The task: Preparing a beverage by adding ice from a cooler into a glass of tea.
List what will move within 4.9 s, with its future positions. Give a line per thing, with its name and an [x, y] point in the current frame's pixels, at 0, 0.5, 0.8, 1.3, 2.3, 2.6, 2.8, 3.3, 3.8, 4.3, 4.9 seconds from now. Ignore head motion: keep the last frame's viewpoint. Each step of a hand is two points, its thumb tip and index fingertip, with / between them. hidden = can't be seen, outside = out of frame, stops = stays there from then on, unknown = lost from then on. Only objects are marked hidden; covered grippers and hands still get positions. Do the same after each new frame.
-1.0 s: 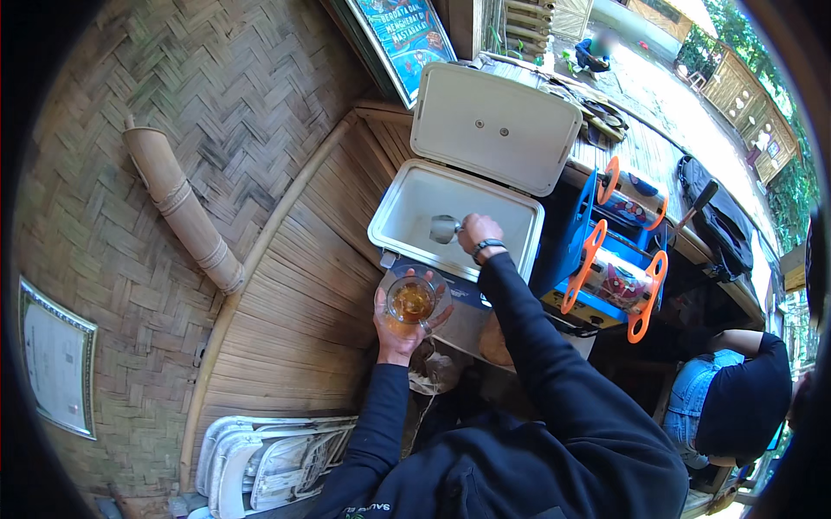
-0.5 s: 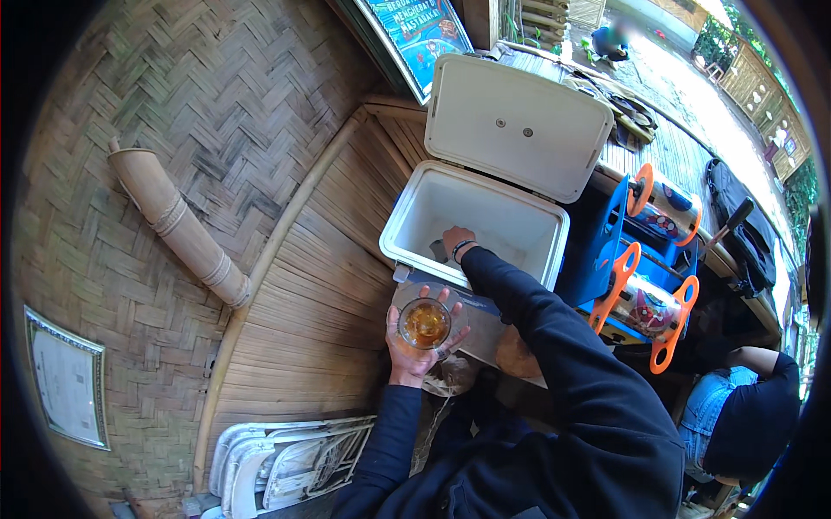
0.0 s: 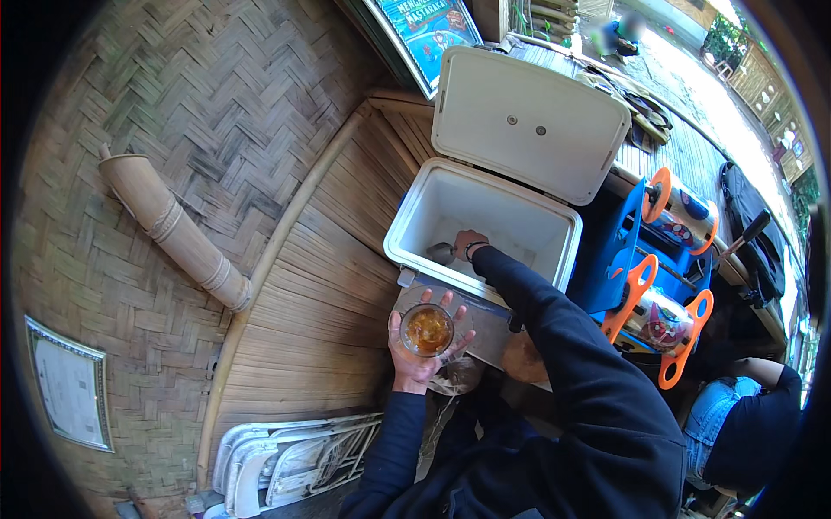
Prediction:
glass of tea with clear saucer: [427, 331] [418, 332] [417, 326] [425, 319] [436, 315] [441, 316] [440, 316] [444, 317] [445, 337] [432, 347] [432, 344]
metal ice scoop: [443, 253] [448, 259] [449, 256] [457, 237] [474, 319] [478, 325] [480, 331] [492, 298] [483, 249] [473, 249] [478, 255]
left hand: [395, 312]/[429, 292] [386, 314]/[420, 294] [387, 311]/[420, 289] [395, 305]/[428, 287] [407, 299]/[441, 285] [410, 301]/[447, 285] [412, 302]/[446, 287] [413, 302]/[445, 288] [413, 320]/[449, 305] [400, 328]/[437, 314] [401, 327]/[438, 310]
right hand: [455, 253]/[459, 248] [457, 264]/[459, 264] [460, 261]/[459, 261] [474, 247]/[473, 247] [513, 325]/[521, 312] [519, 334]/[527, 320] [520, 338]/[528, 323] [527, 313]/[532, 302] [495, 250]/[502, 249] [491, 257]/[495, 252] [495, 266]/[500, 259]

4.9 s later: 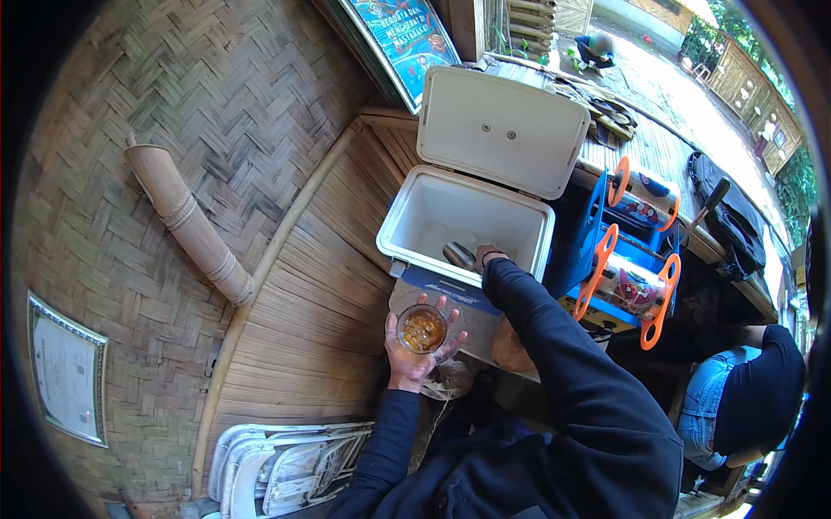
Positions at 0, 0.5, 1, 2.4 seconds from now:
glass of tea with clear saucer: [422, 330] [425, 322] [450, 326] [560, 425]
left hand: [392, 315]/[426, 297] [389, 306]/[431, 291] [406, 307]/[449, 293] [553, 386]/[574, 397]
right hand: [477, 266]/[482, 261] [456, 238]/[461, 238] [485, 313]/[482, 300] [594, 438]/[596, 423]

